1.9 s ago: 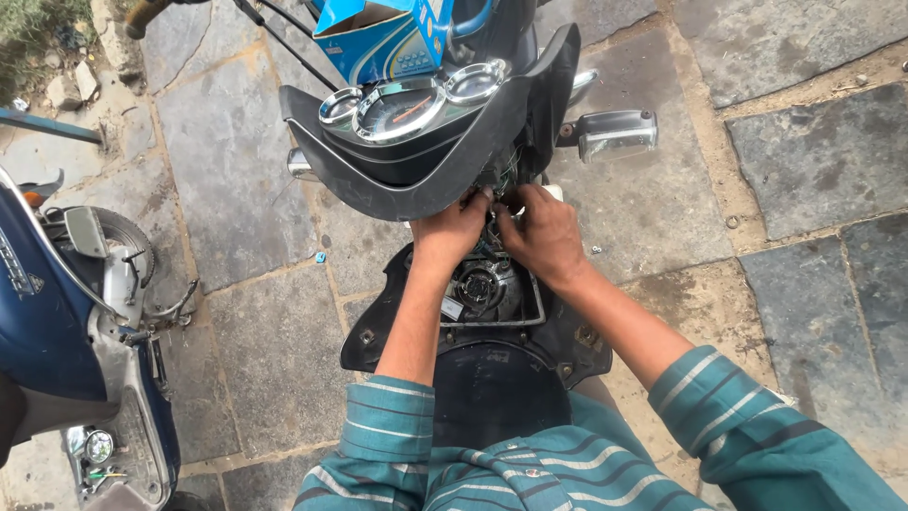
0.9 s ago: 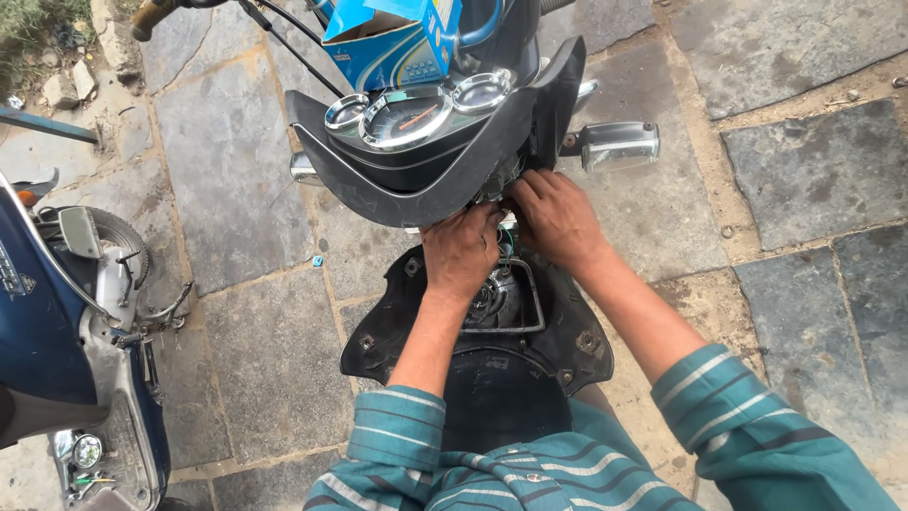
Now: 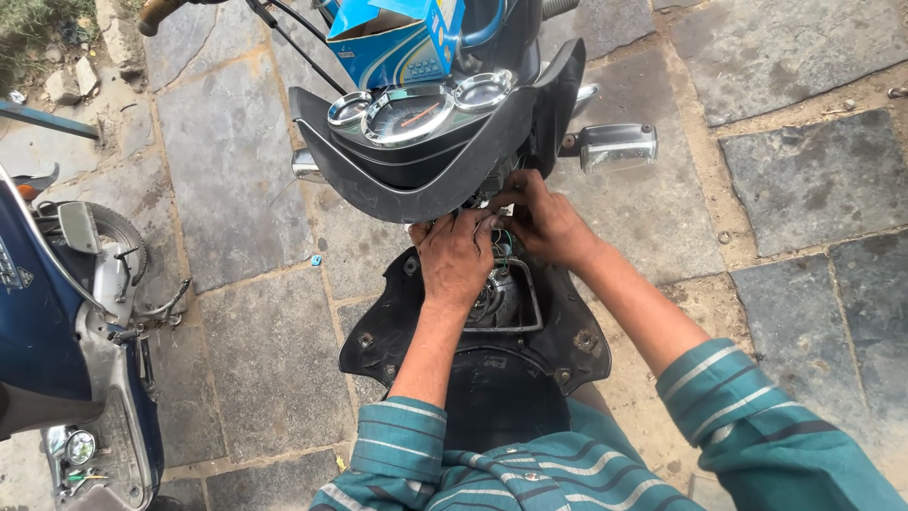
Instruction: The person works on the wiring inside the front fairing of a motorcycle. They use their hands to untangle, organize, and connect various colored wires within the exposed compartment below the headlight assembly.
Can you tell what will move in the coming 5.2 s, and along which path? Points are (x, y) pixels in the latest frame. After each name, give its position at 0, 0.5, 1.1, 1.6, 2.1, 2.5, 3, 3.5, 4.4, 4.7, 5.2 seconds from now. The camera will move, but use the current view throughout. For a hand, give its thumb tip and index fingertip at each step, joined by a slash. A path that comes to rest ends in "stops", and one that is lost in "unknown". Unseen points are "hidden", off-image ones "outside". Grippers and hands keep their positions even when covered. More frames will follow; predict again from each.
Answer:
left hand: (490, 218)/(482, 220) (489, 204)/(482, 209) (486, 200)/(479, 201) (488, 201)/(483, 205) (488, 208)/(485, 204) (487, 214)/(484, 213) (488, 216)/(480, 216) (486, 208)/(477, 212) (488, 202)/(481, 200) (486, 211)/(482, 205) (489, 220)/(490, 215)
right hand: (504, 220)/(512, 178) (518, 228)/(518, 171) (494, 217)/(504, 198) (513, 210)/(510, 194) (512, 206)/(505, 185) (495, 192)/(510, 176) (504, 212)/(516, 178) (501, 225)/(504, 174) (502, 215)/(506, 202) (507, 219)/(513, 198) (513, 220)/(504, 201)

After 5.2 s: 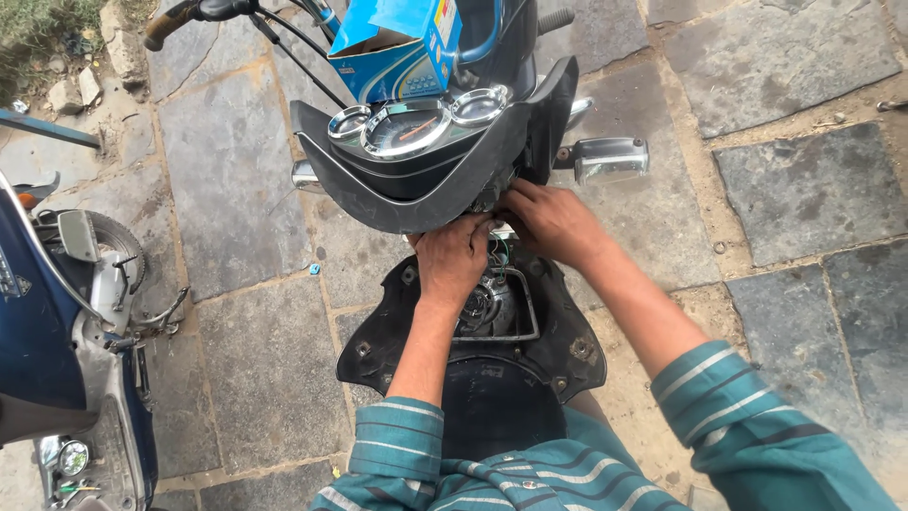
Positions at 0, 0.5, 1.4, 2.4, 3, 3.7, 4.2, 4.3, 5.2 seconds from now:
bundle of colored wires: (498, 220) (489, 220) (464, 241) (462, 254) (474, 248) (485, 236) (509, 215) stops
left hand: (489, 224)/(490, 220) (491, 226)/(488, 225) (388, 328)/(379, 305) (331, 397)/(330, 386) (369, 381)/(373, 371) (497, 292)/(492, 261) (497, 205)/(483, 196) (497, 207)/(484, 199) (500, 208)/(493, 206)
right hand: (513, 225)/(503, 206) (501, 230)/(493, 211) (507, 232)/(503, 204) (527, 231)/(528, 217) (529, 211)/(526, 212) (535, 204)/(528, 201) (529, 199)/(524, 200) (530, 198)/(523, 198) (519, 197)/(515, 194)

